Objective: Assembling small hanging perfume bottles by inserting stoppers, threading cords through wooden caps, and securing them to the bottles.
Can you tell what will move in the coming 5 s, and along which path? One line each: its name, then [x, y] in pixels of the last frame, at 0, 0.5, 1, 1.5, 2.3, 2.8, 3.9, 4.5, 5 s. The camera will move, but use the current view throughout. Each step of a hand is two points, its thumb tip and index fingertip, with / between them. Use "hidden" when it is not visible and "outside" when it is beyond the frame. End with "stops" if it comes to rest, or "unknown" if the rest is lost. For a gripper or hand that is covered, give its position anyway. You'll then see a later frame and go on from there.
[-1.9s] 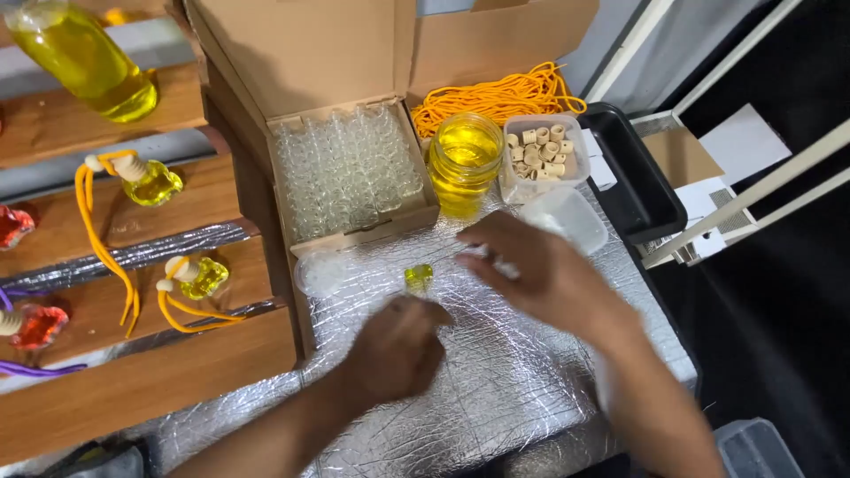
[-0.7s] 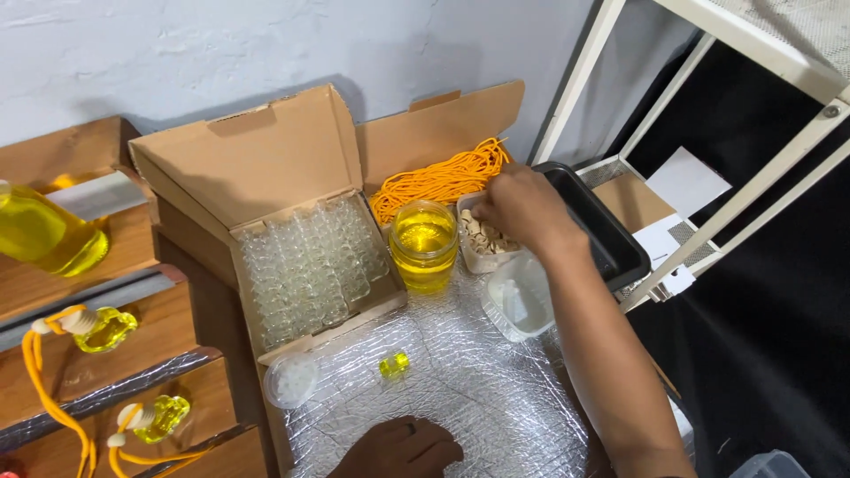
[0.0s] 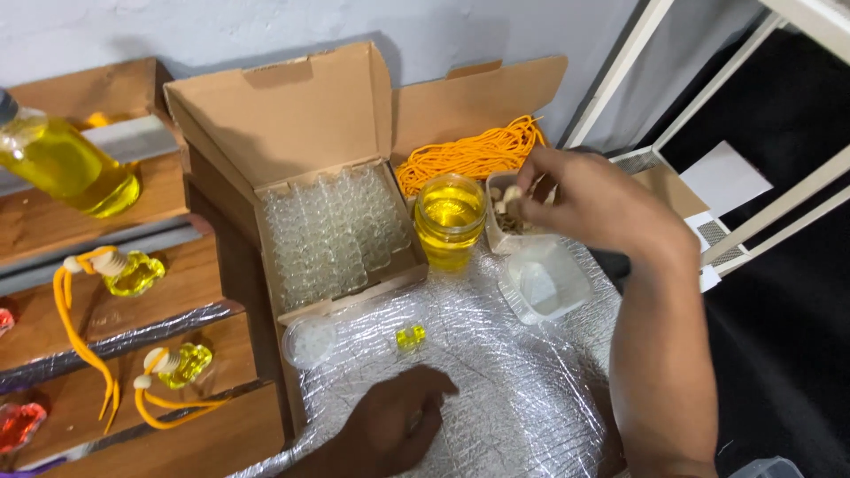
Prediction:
small wooden cap: [511, 195] [401, 356] [397, 352] hidden hidden [431, 377] stops
orange cord: hidden hidden hidden hidden hidden [485, 99] [454, 387] stops
orange cord: hidden hidden hidden hidden hidden hidden [403, 229] [401, 216] [403, 210]
left hand: [436, 406]/[453, 394] [397, 366]/[392, 349] [396, 359]/[376, 337] [413, 377]/[432, 368] [425, 384]/[446, 375] [428, 383]/[440, 369] stops
right hand: [521, 208]/[519, 201] [404, 381]/[413, 360] [408, 371]/[380, 349] [502, 211]/[496, 215] [485, 147]/[471, 148] [552, 82]/[589, 109] [484, 289]/[474, 279] [412, 186]/[426, 181] [406, 169]/[407, 168]

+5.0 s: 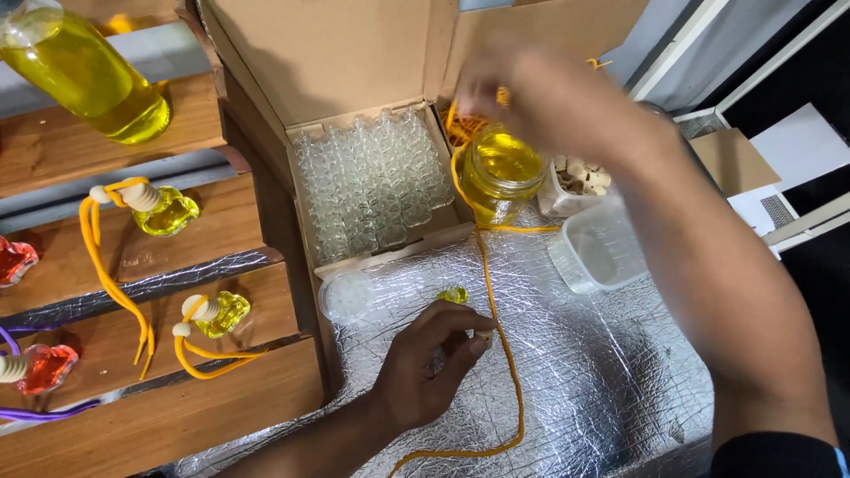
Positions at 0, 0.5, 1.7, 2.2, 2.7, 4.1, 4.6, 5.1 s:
orange cord: [507, 352] [507, 352] [507, 352] [507, 352] [507, 352] [508, 263] [501, 286] [501, 273]
orange cord: [456, 159] [456, 165] [465, 183] [464, 193] [468, 153] [525, 47] [557, 131] [557, 174]
right hand: [469, 108]/[468, 108] [554, 76]/[554, 73] [490, 138]/[476, 133] [480, 159]/[484, 167] [543, 197]/[519, 153] [569, 38]/[572, 40] [558, 139]/[573, 157] [589, 206]/[574, 192]

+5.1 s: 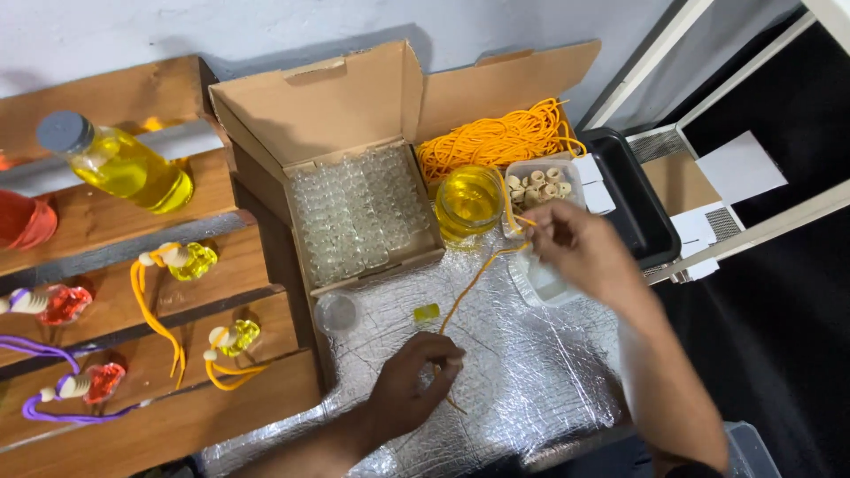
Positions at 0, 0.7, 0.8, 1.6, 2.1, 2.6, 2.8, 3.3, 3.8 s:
small wooden cap: hidden hidden hidden hidden hidden [426, 372] [416, 364] [410, 348] [414, 355]
orange cord: [462, 295] [504, 296] [524, 311] [449, 323] [469, 308] [437, 318] [439, 311] [445, 305] [445, 313]
orange cord: [510, 212] [529, 263] [529, 263] [525, 175] hidden hidden hidden hidden hidden
left hand: [456, 369]/[461, 358] [489, 310]/[484, 321] [507, 280]/[498, 300] [564, 108]/[519, 124] [439, 336]/[458, 323] [436, 381]/[438, 363] [429, 372]/[423, 348] [408, 354]/[414, 328] [420, 365]/[410, 350]
right hand: [535, 240]/[523, 228] [533, 301]/[531, 289] [534, 301]/[532, 290] [484, 354]/[477, 346] [472, 355]/[467, 342] [440, 356]/[435, 346] [429, 350]/[423, 345] [432, 359]/[440, 360] [426, 361]/[423, 351]

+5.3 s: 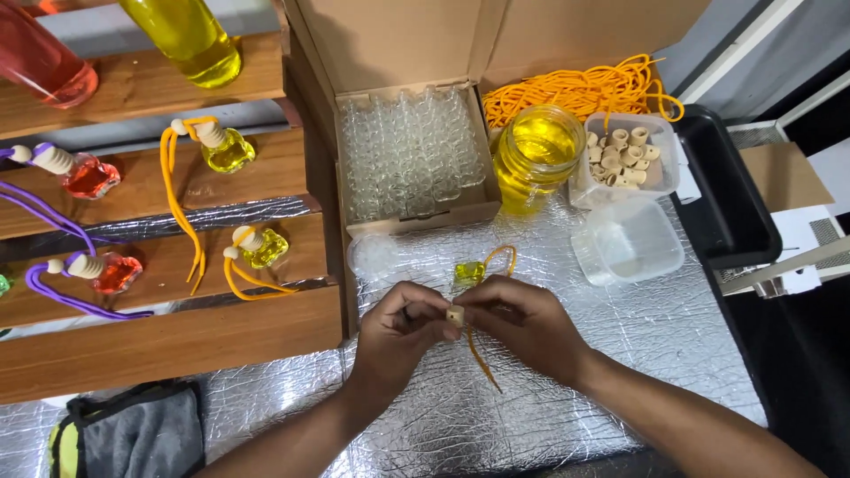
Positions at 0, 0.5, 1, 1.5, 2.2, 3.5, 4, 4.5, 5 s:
small wooden cap: [456, 316] [449, 298] [451, 299] [456, 321] [452, 308] [446, 232] [446, 232] [449, 267] [452, 303]
orange cord: [497, 254] [491, 247] [488, 248] [487, 250] [486, 250] [474, 285] [480, 306] stops
left hand: [458, 330]/[447, 309] [445, 309]/[441, 285] [445, 309]/[448, 289] [462, 332]/[453, 313] [455, 321]/[450, 301] [432, 306]/[434, 303] [428, 305]/[427, 299] [429, 309]/[431, 301] [448, 318]/[453, 293]
right hand: [465, 318]/[456, 306] [472, 304]/[457, 286] [469, 313]/[461, 305] [461, 321]/[456, 315] [465, 311]/[463, 313] [502, 288]/[497, 286] [466, 243]/[461, 237] [477, 232]/[468, 228] [459, 319]/[453, 303]

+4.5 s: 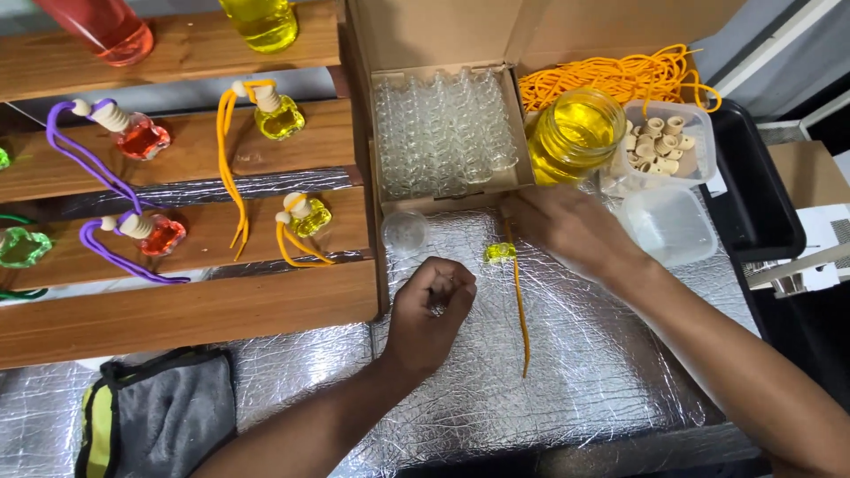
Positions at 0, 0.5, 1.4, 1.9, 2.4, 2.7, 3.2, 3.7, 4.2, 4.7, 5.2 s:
small wooden cap: [492, 245] [494, 281] [489, 274] [495, 285] [491, 275] [487, 271] [490, 274] [496, 292] [493, 276] stops
orange cord: [517, 285] [517, 285] [513, 240] stops
left hand: [469, 287]/[471, 279] [489, 295]/[493, 272] [483, 285]/[489, 267] [496, 298]/[491, 279] [487, 292]/[488, 271] [481, 284]/[485, 266] [486, 289]/[487, 270] [501, 307]/[491, 285] [490, 293]/[491, 275] stops
right hand: [516, 214]/[507, 209] [498, 298]/[494, 281] [514, 290]/[510, 279] [510, 292]/[508, 283] [508, 291]/[505, 278] [507, 289]/[499, 275] [508, 288]/[503, 277] [503, 294]/[495, 287] [509, 286]/[504, 284] [509, 290]/[504, 283] [511, 293]/[508, 284]

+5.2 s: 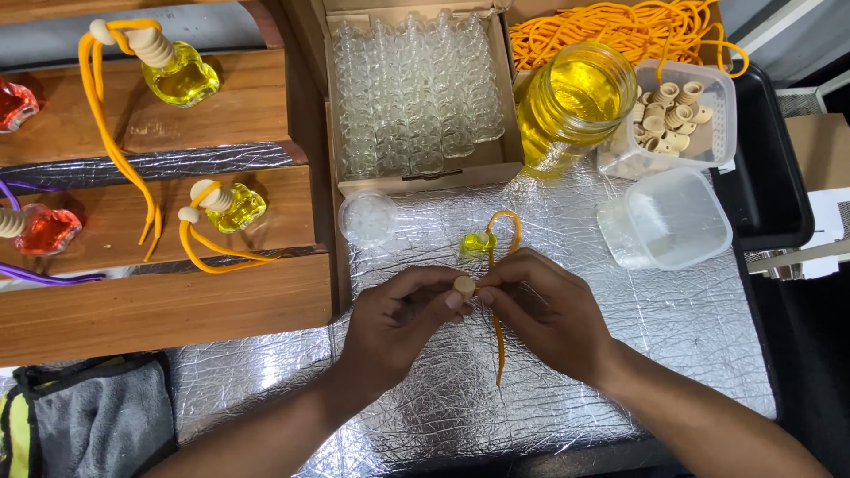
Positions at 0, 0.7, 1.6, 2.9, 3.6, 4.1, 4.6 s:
small wooden cap: [464, 285] [467, 304] [468, 308] [466, 296] [469, 292] [465, 298] [474, 289]
orange cord: [491, 232] [494, 241] [491, 250] [490, 250] [493, 243] [495, 242] [496, 237]
left hand: [456, 302]/[466, 281] [473, 324]/[469, 301] [474, 327]/[468, 303] [450, 289]/[457, 285] [426, 280]/[432, 284] [445, 292]/[452, 283] [450, 296]/[458, 288]
right hand: [484, 299]/[482, 288] [479, 301]/[463, 294] [481, 296]/[464, 299] [476, 309]/[467, 280] [477, 305]/[468, 277] [478, 310]/[470, 283] [485, 300]/[478, 277]

